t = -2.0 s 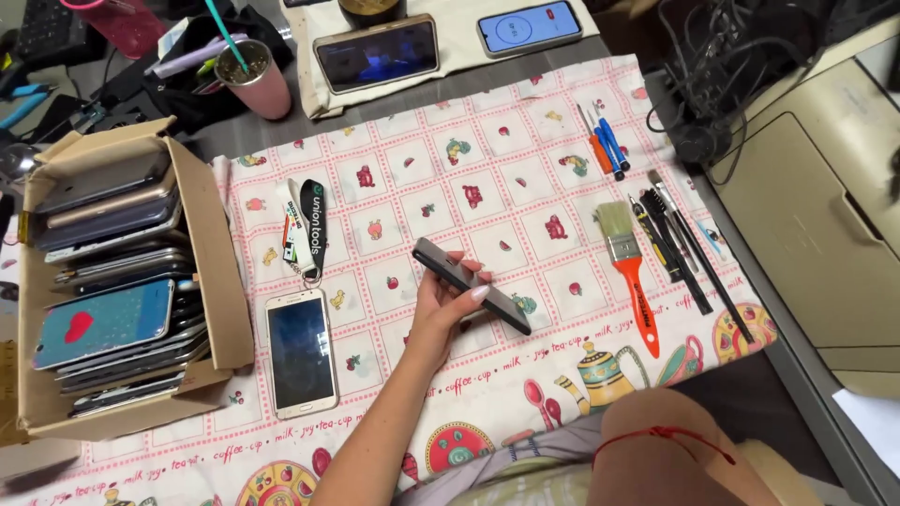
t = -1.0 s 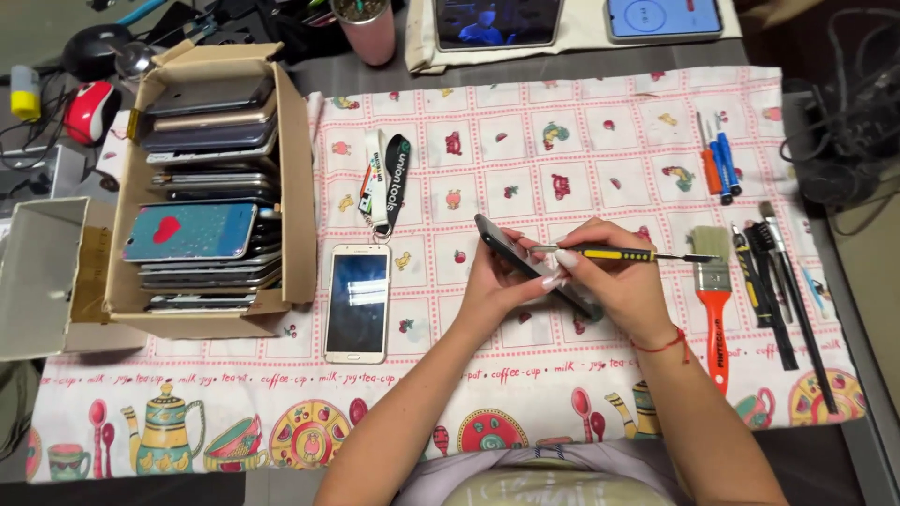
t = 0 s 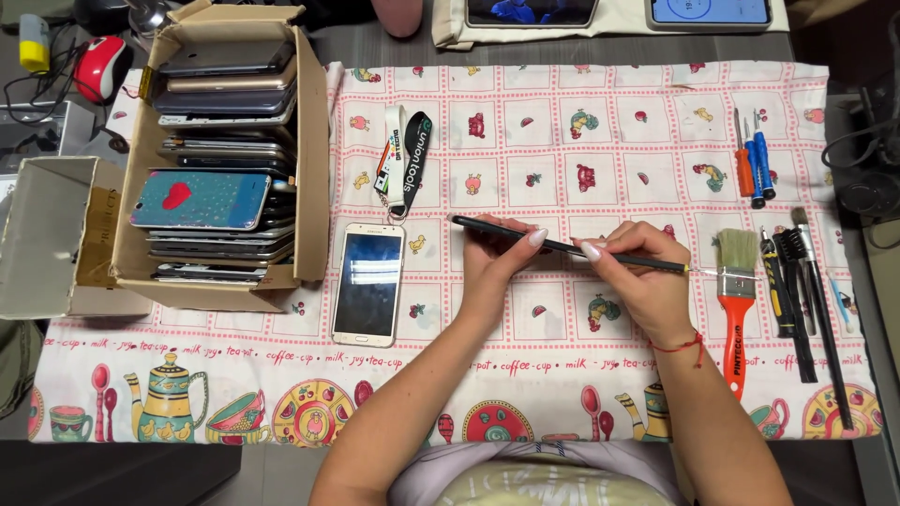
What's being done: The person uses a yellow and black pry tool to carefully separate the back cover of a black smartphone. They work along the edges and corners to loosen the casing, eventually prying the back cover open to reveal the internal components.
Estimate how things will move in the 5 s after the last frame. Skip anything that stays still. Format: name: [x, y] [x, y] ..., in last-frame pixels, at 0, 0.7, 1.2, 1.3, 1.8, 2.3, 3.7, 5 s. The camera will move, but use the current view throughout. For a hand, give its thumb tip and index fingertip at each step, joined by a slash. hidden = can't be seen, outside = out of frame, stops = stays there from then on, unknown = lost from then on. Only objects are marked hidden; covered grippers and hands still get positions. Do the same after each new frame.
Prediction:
black smartphone: [526, 239] [513, 235] [508, 235] [508, 236] [506, 239] [514, 234] [571, 253] [553, 278]
yellow and black pry tool: [644, 261] [613, 295] [592, 317] [590, 319] [623, 289] [633, 271] [694, 253] [649, 280]
left hand: [544, 234]/[506, 223] [549, 232]/[507, 222] [547, 231]/[507, 225] [547, 231]/[504, 223] [538, 231]/[493, 217] [546, 251]/[494, 220] [555, 299]/[583, 225] [571, 285]/[555, 228]
right hand: [591, 249]/[604, 253] [562, 268]/[576, 277] [554, 266]/[566, 280] [554, 266]/[565, 281] [577, 252]/[585, 248] [598, 237]/[584, 228] [652, 251]/[651, 235] [592, 273]/[590, 263]

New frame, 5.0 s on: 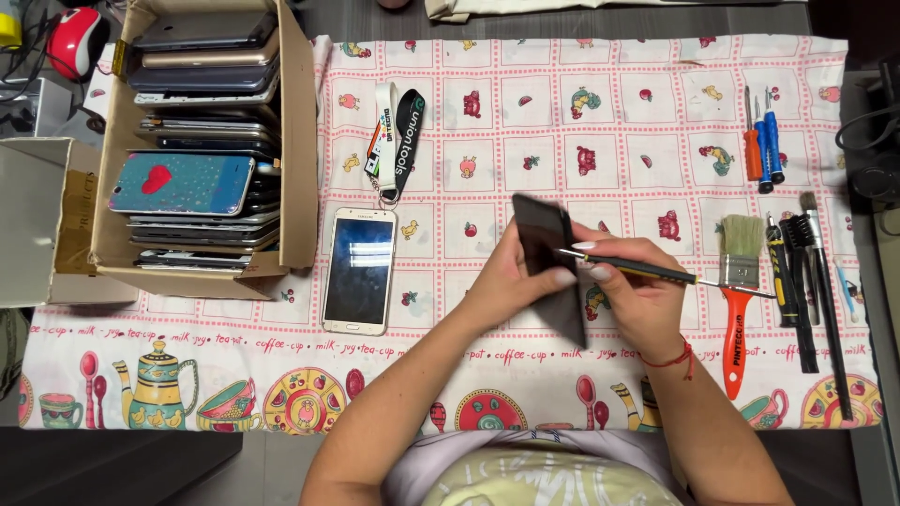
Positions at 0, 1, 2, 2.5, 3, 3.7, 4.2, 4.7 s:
black smartphone: [550, 267] [518, 254] [513, 264] [518, 262] stops
yellow and black pry tool: [650, 270] [590, 328] [599, 339] [599, 346] [584, 351] [588, 347] [620, 330] [629, 322]
left hand: [568, 274]/[553, 214] [485, 226]/[503, 244] [497, 246]/[489, 258] [513, 255]/[498, 257] [511, 256]/[497, 262] [515, 258]/[498, 262] [518, 258]/[500, 256] [521, 260]/[499, 253]
right hand: [591, 262]/[588, 252] [540, 292]/[546, 285] [545, 302]/[549, 294] [553, 304]/[555, 299] [547, 302]/[550, 299] [547, 300]/[550, 298] [556, 299]/[559, 289] [560, 297]/[560, 287]

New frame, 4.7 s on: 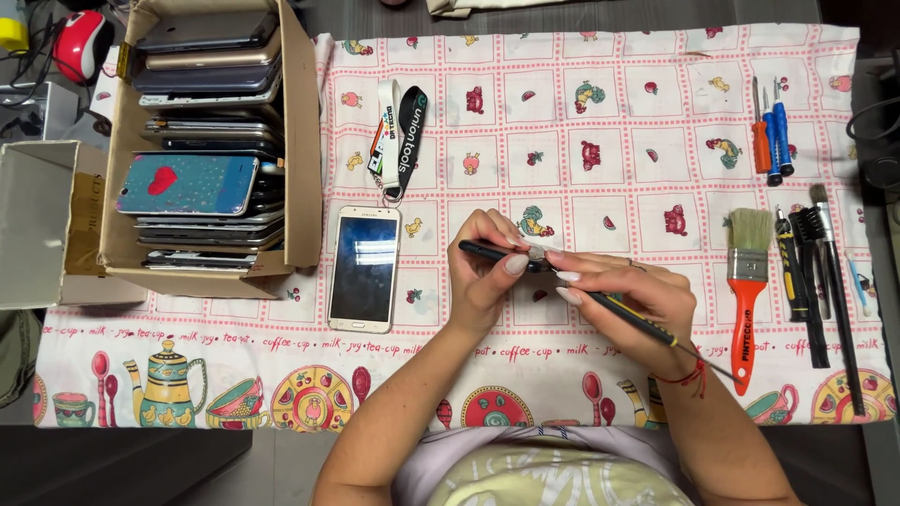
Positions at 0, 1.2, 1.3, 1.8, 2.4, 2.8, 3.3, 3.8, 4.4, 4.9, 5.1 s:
black smartphone: [523, 259] [493, 234] stops
yellow and black pry tool: [633, 318] outside outside outside outside outside outside outside outside stops
left hand: [524, 256]/[502, 249] [467, 216]/[462, 230] [465, 215]/[461, 230] [465, 215]/[464, 228] [475, 223]/[473, 228] [469, 221]/[471, 226] [464, 220]/[468, 226] [464, 218]/[468, 225] [465, 218]/[470, 226] [462, 219]/[469, 226] [458, 217]/[467, 225]
right hand: [564, 293]/[563, 283] [497, 23]/outside [501, 15]/outside outside outside outside outside outside outside outside outside

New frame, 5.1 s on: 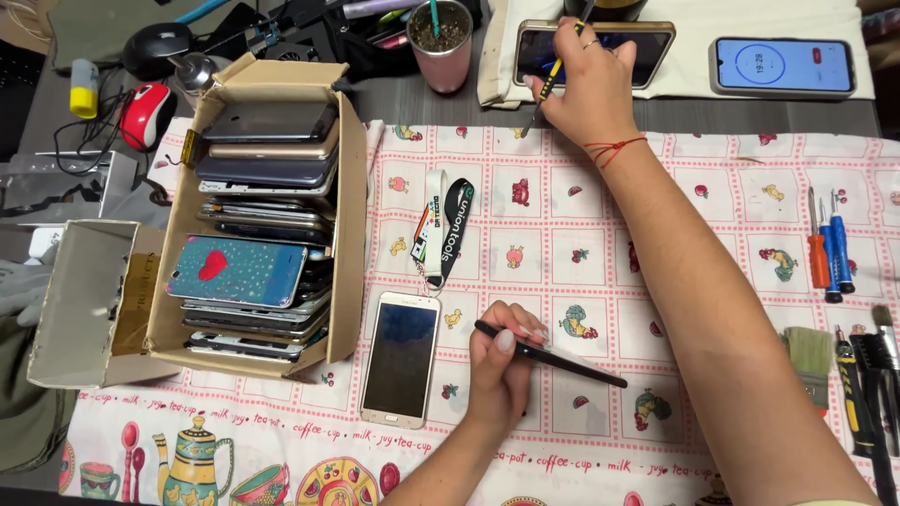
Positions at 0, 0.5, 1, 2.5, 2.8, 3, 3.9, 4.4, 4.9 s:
black smartphone: [551, 356] [551, 357] [550, 353] [548, 352] [547, 353] [548, 352] [552, 349] [561, 366] [564, 372]
yellow and black pry tool: [555, 70] [556, 73] [556, 77] [569, 76] [570, 76] [569, 76] [673, 321] [670, 432] [676, 440]
left hand: [511, 335]/[517, 337] [510, 337]/[518, 338] [508, 334]/[516, 336] [510, 329]/[514, 335] [510, 327]/[516, 334] [510, 327]/[514, 334] [501, 308]/[513, 327] [520, 325]/[527, 342] [529, 335]/[532, 345]
right hand: [536, 80]/[560, 39] [547, 80]/[561, 34] [546, 83]/[561, 60] [538, 85]/[568, 27] [540, 83]/[568, 27] [539, 84]/[568, 27] [650, 292]/[608, 275] [613, 396]/[621, 394] [615, 404]/[622, 407]

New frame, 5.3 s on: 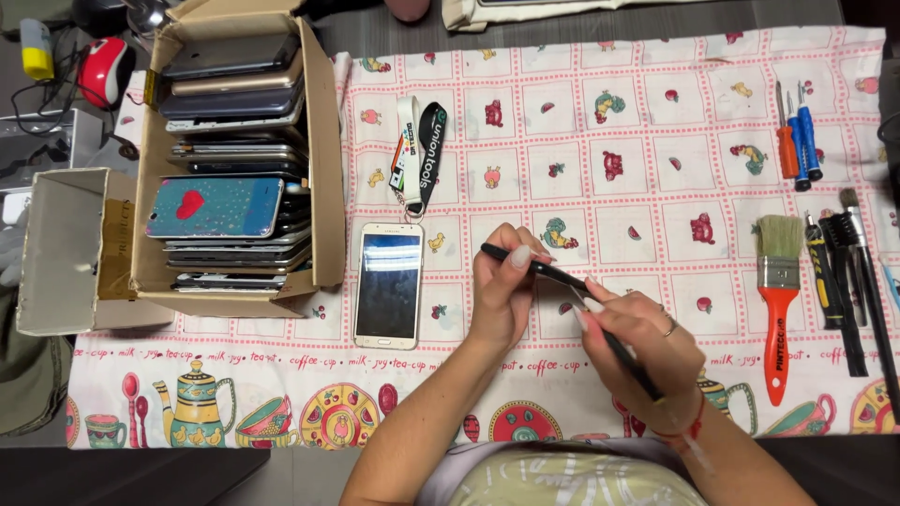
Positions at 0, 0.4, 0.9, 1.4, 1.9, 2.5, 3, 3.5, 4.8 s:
yellow and black pry tool: [630, 363] [593, 375] [588, 367] [665, 333] [677, 314] [666, 324] [643, 358] [613, 367] [683, 332]
left hand: [527, 251]/[521, 263] [532, 258]/[521, 268] [521, 250]/[513, 267] [535, 255]/[523, 261] [519, 242]/[516, 253] [517, 240]/[512, 251] [532, 252]/[522, 263] [534, 255]/[521, 265] [509, 238]/[504, 250]
right hand: [582, 321]/[595, 324] [567, 322]/[581, 335] [561, 313]/[575, 324] [598, 310]/[603, 313] [615, 294]/[615, 296] [605, 303]/[610, 306] [597, 321]/[608, 326] [584, 318]/[598, 326] [627, 299]/[627, 305]

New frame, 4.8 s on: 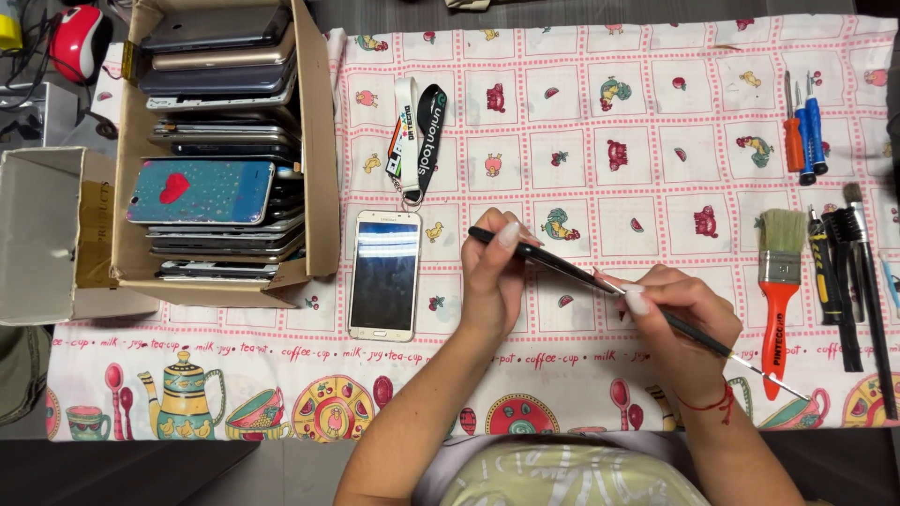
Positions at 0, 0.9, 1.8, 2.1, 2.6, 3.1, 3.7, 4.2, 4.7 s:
yellow and black pry tool: [689, 330] [652, 352] [618, 354] [605, 353] [637, 344] [669, 313] [675, 321] [634, 345] [624, 339]
left hand: [513, 230]/[506, 242] [520, 231]/[514, 248] [495, 219]/[502, 246] [497, 220]/[506, 247] [496, 220]/[507, 246] [491, 216]/[504, 243] [482, 211]/[499, 242] stops
right hand: [633, 295]/[632, 301] [606, 311]/[611, 319] [584, 307]/[593, 312] [582, 305]/[592, 311] [589, 302]/[597, 311] [603, 290]/[608, 294] [614, 299]/[619, 302] [594, 304]/[605, 313] [591, 296]/[601, 308]

